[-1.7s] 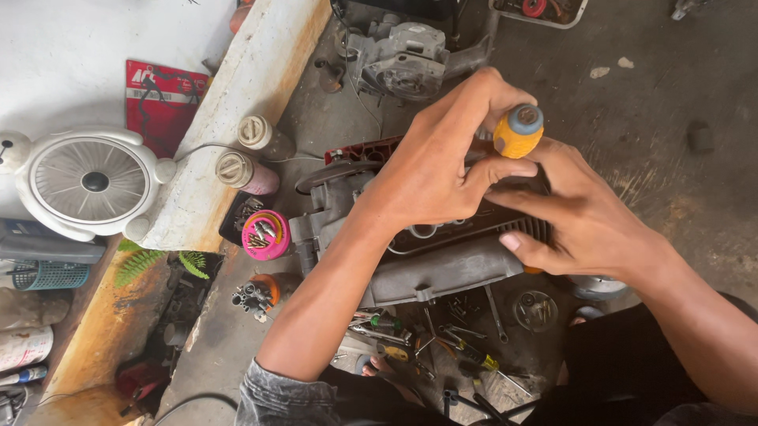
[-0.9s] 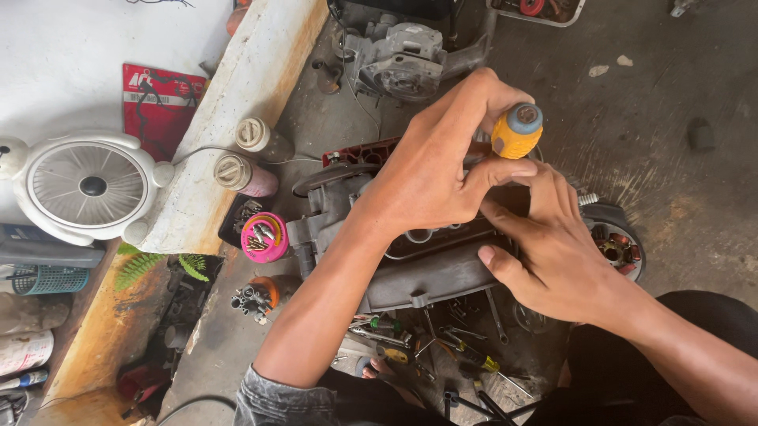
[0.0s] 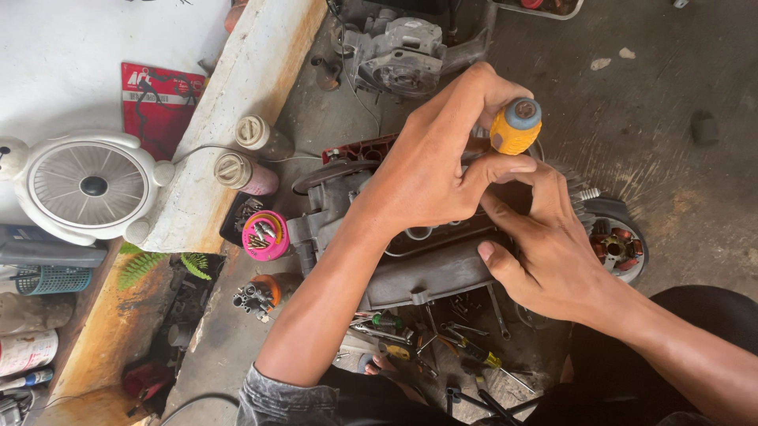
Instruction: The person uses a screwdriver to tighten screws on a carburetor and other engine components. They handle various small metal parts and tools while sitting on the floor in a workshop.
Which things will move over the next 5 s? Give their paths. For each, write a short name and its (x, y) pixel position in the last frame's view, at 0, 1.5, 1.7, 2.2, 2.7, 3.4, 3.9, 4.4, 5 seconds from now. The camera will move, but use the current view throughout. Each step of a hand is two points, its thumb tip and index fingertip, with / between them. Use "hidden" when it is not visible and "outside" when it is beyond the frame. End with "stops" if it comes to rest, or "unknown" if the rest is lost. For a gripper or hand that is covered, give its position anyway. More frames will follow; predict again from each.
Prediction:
orange-handled screwdriver: (514, 130) (515, 137) (515, 137) (517, 139) (515, 140) (536, 143) (639, 129) (630, 319) (537, 356)
left hand: (527, 154)/(521, 109) (494, 154)/(539, 110) (499, 154)/(541, 111) (507, 156)/(542, 113) (519, 154)/(541, 117) (534, 163)/(575, 107) (419, 149)/(440, 89) (425, 409)/(440, 375) (485, 383)/(482, 389)
right hand: (484, 248)/(471, 193) (497, 187)/(512, 186) (495, 185)/(512, 187) (499, 185)/(508, 189) (500, 178)/(507, 180) (489, 186)/(483, 165) (550, 177)/(558, 144) (543, 335)/(558, 322) (520, 374)/(514, 340)

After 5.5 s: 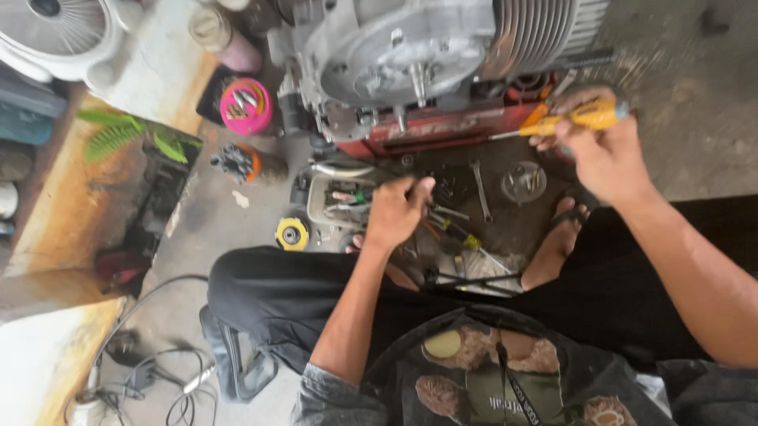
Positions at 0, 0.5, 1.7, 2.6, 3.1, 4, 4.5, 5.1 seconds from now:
orange-handled screwdriver: (561, 123) (488, 167) hidden (477, 181) stops
grey metal carburetor part: (232, 163) (232, 163) (232, 163) (228, 161) (229, 178) (419, 216) (455, 204) (460, 189)
left hand: (430, 181)/(425, 207) (382, 167)/(396, 163) (206, 185)/(220, 174) (251, 159)/(206, 165) (262, 180)/(204, 172) (430, 257)/(396, 182) (458, 216)/(429, 170) (468, 199)/(439, 162)
right hand: (557, 122)/(560, 111) (484, 176)/(484, 163) (432, 179)/(426, 182) (268, 180)/(257, 177) (240, 177)/(229, 153) (452, 241)/(430, 188) (470, 252)/(474, 164) (484, 225)/(482, 154)

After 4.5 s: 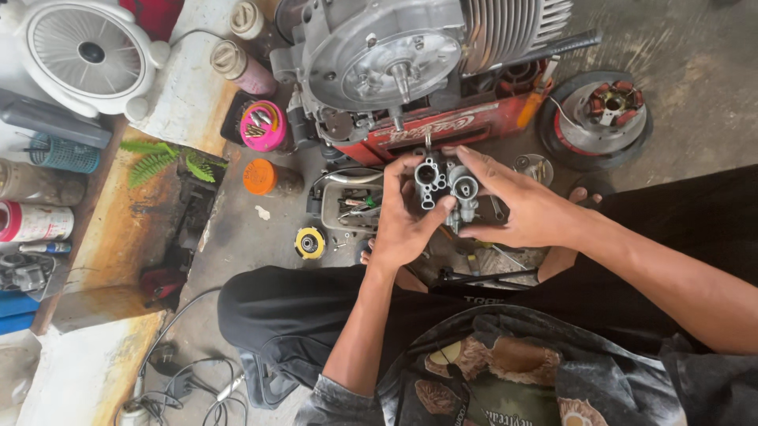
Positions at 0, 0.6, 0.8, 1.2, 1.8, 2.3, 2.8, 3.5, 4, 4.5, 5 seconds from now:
grey metal carburetor part: (447, 189) (453, 176) (455, 171) (445, 163) (452, 165) (444, 167) (441, 167) (444, 169) stops
small round metal cap: hidden hidden hidden (522, 160) (522, 160) (522, 160) (521, 161) (525, 161) (516, 149) (500, 130) (483, 141)
left hand: (451, 201)/(421, 159) (460, 184)/(430, 151) (466, 183)/(434, 150) (451, 174)/(430, 146) (457, 173)/(437, 150) (451, 174)/(429, 152) (450, 174)/(427, 151) (453, 176)/(432, 153) stops
right hand: (465, 235)/(459, 147) (482, 211)/(471, 140) (485, 208)/(468, 137) (527, 143)/(507, 106) (541, 145)/(538, 139) (530, 159)/(530, 155) (524, 165)/(529, 159) (524, 163)/(525, 158) (518, 154)/(524, 148) (511, 134)/(510, 133) (498, 143)/(498, 147)

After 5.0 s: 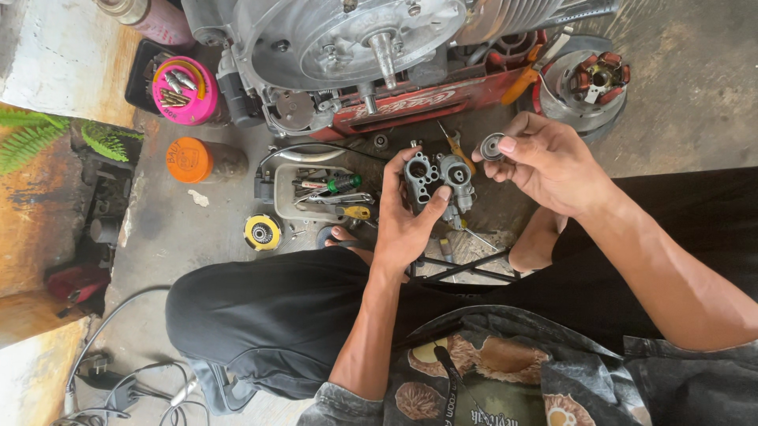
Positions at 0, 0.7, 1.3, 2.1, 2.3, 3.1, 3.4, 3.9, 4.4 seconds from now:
grey metal carburetor part: (438, 180) (440, 183) (438, 180) (441, 189) (439, 194) (435, 195) stops
small round metal cap: (494, 147) (474, 162) (459, 173) (458, 189) (456, 198) (443, 195) stops
left hand: (446, 189)/(419, 147) (449, 193)/(419, 151) (447, 191)/(414, 150) (446, 203)/(423, 158) (438, 196)/(421, 162) (444, 194)/(417, 165) stops
right hand: (503, 142)/(501, 146) (488, 164)/(485, 158) (461, 186)/(468, 168) (478, 189)/(470, 189) (474, 198)/(464, 198) (462, 194)/(451, 189) (456, 196)/(453, 191) (456, 199)/(452, 199) (455, 205)/(452, 191)

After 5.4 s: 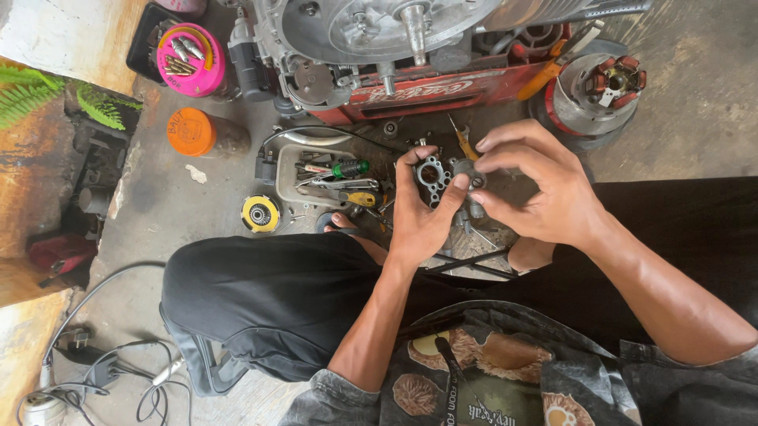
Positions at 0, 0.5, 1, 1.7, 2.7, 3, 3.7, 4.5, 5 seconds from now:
orange-handled screwdriver: (464, 142) (464, 142) (465, 145) (475, 141) (546, 163) (576, 100) (572, 88) (562, 150) (533, 166)
grey metal carburetor part: (448, 181) (422, 172) (389, 170) (399, 172) (432, 183) (431, 184) (454, 199) (446, 188) (450, 188)
small round metal cap: (470, 175) (441, 166) (406, 162) (416, 165) (453, 182) (451, 183) (474, 205) (467, 189) (469, 191)
left hand: (460, 179)/(431, 150) (416, 161)/(403, 145) (372, 157)/(367, 147) (378, 161)/(376, 149) (424, 179)/(413, 155) (423, 179)/(412, 157) (449, 191)/(458, 160) (443, 184)/(446, 163) (445, 185)/(449, 163)
right hand: (478, 188)/(478, 169) (533, 116)/(529, 108) (464, 166)/(466, 152) (473, 154)/(475, 135) (560, 172)/(627, 118) (599, 83)/(669, 29) (588, 70)/(647, 33) (577, 168)/(635, 75) (506, 198)/(532, 125)

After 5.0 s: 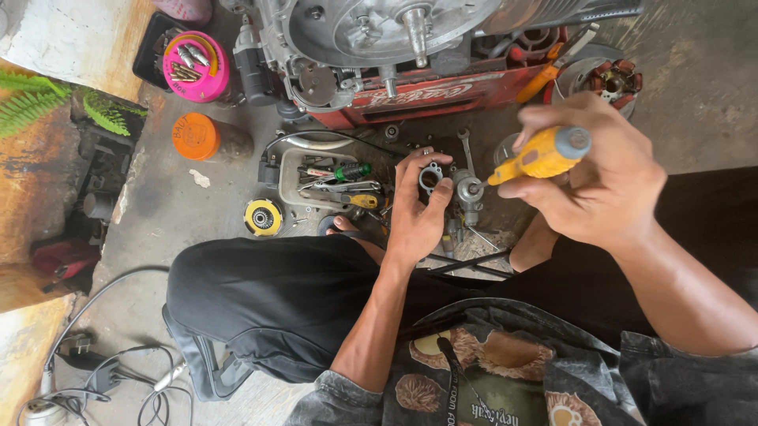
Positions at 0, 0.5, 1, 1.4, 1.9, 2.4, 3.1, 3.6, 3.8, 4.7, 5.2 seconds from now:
orange-handled screwdriver: (533, 160) (530, 148) (514, 150) (520, 150) (516, 161) (520, 158) (515, 165) (533, 149) (526, 150) (540, 155) (520, 167)
right hand: (507, 192)/(531, 121) (506, 184)/(487, 152) (495, 184)/(485, 171) (500, 183)/(482, 151) (483, 203)/(499, 173) (488, 207)/(490, 169) (486, 196)/(479, 167) (497, 188)/(482, 156) (496, 183)/(490, 178) (503, 192)/(496, 154) (486, 203)/(492, 168)

